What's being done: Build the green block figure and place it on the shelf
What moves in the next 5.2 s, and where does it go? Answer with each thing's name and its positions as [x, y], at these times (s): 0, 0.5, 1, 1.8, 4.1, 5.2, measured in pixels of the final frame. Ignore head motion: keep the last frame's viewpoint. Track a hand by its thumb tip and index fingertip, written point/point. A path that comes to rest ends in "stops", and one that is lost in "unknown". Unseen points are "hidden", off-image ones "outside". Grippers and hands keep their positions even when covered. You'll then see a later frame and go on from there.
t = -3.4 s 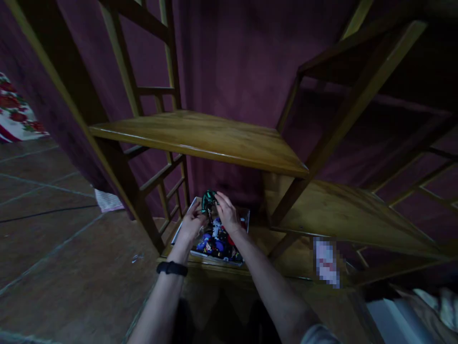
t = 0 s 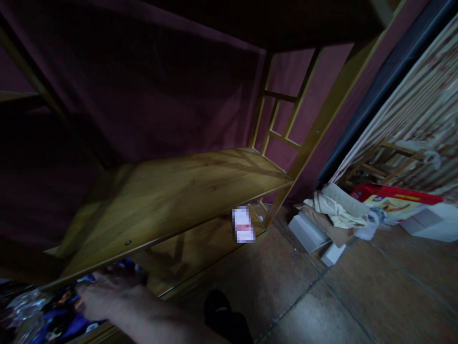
green block figure: hidden [41, 307] [31, 319] outside [42, 308] outside

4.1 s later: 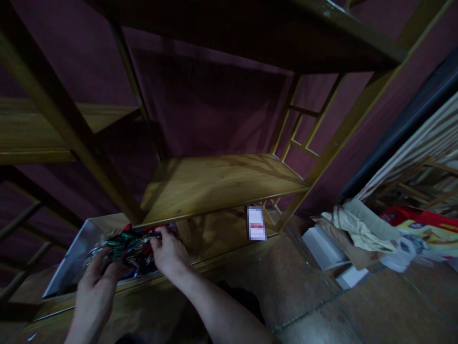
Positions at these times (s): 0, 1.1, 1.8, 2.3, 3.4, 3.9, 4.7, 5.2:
green block figure: [123, 245] [133, 286] [118, 322] [124, 323] [147, 302] [144, 309] [150, 320] [152, 326]
left hand: [124, 257]/[115, 245] [121, 313]/[115, 307] outside outside/[117, 338] [126, 342]/[130, 303] [128, 339]/[133, 301] [121, 342]/[135, 313] outside
right hand: [153, 240]/[154, 231] [149, 298]/[156, 271] [149, 319]/[154, 289] unknown

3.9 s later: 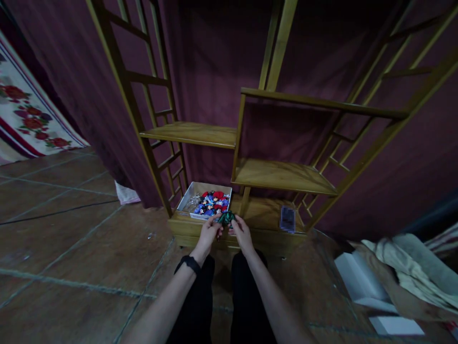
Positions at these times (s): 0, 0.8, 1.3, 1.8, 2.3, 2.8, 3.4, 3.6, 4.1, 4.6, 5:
green block figure: [227, 219] [229, 224] [232, 223] [228, 225] [229, 222] [217, 214] [223, 207] [225, 205] [233, 203] [243, 209] [249, 213]
left hand: [222, 224]/[221, 215] [222, 222]/[223, 219] [225, 230]/[225, 231] [223, 232]/[221, 232] [226, 234]/[220, 229] [215, 228]/[210, 228] [223, 224]/[216, 221] [222, 223]/[216, 219] [233, 221]/[225, 218] [238, 230]/[235, 223] [236, 236]/[242, 225]
right hand: [233, 222]/[233, 215] [229, 229]/[230, 222] [234, 228]/[235, 223] [237, 235]/[234, 228] [234, 235]/[234, 227] [229, 227]/[229, 223] [233, 222]/[236, 216] [236, 222]/[237, 215] [239, 222]/[242, 215] [240, 223]/[245, 214] [243, 222]/[248, 214]

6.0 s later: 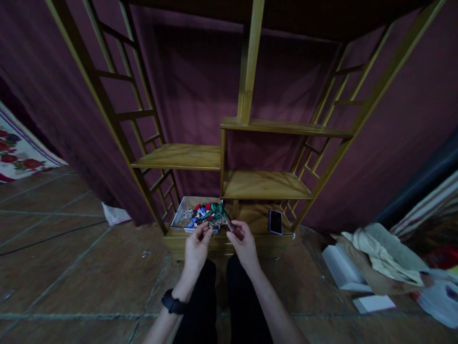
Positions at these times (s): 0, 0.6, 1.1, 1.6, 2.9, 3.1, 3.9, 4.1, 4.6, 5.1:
green block figure: [218, 215] [211, 217] [216, 218] [219, 213] [222, 216] [223, 216] [222, 221] [223, 221] [227, 222] [240, 226]
left hand: [214, 231]/[210, 224] [212, 231]/[211, 226] [215, 233]/[213, 226] [216, 230]/[213, 223] [216, 229]/[214, 223] [216, 229]/[213, 223] [214, 229]/[214, 224] [219, 232]/[215, 222] [224, 235]/[219, 221] [232, 241]/[235, 230]

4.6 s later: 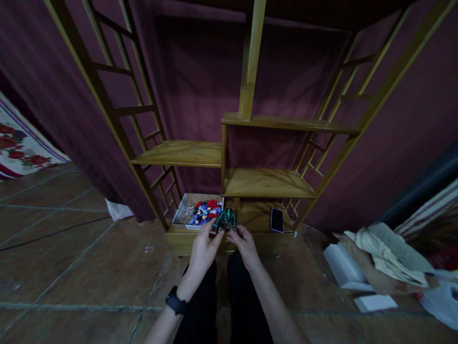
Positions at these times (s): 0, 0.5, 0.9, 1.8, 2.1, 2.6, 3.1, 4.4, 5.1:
green block figure: [227, 220] [240, 224] [240, 225] [228, 216] [225, 218] [225, 219] [226, 219] [235, 226] [232, 227]
left hand: [224, 233]/[219, 219] [232, 239]/[235, 228] [232, 239]/[234, 231] [223, 227]/[223, 221] [220, 225]/[215, 215] [220, 226]/[217, 215] [222, 230]/[225, 220] [230, 235]/[224, 219] [230, 237]/[223, 220]
right hand: [233, 231]/[231, 228] [237, 234]/[238, 229] [237, 235]/[238, 229] [238, 231]/[236, 225] [238, 231]/[236, 225] [236, 231]/[234, 227] [235, 229]/[237, 220] [245, 222]/[243, 220] [243, 222]/[243, 218]

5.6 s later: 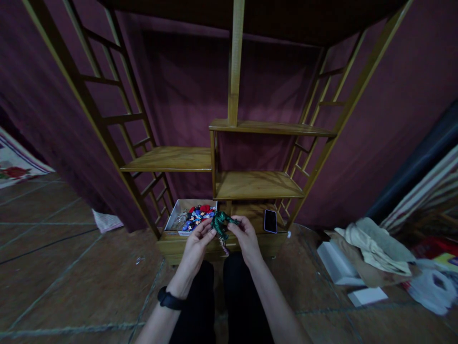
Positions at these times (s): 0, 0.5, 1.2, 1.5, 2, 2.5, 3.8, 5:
green block figure: [221, 225] [218, 222] [225, 222] [228, 220] [228, 216] [223, 208] [229, 210] [239, 218]
left hand: [216, 232]/[214, 220] [212, 231]/[212, 226] [219, 230]/[220, 226] [218, 226]/[222, 224] [224, 229]/[224, 222] [220, 221]/[218, 214] [225, 225]/[225, 219] [231, 234]/[233, 223]

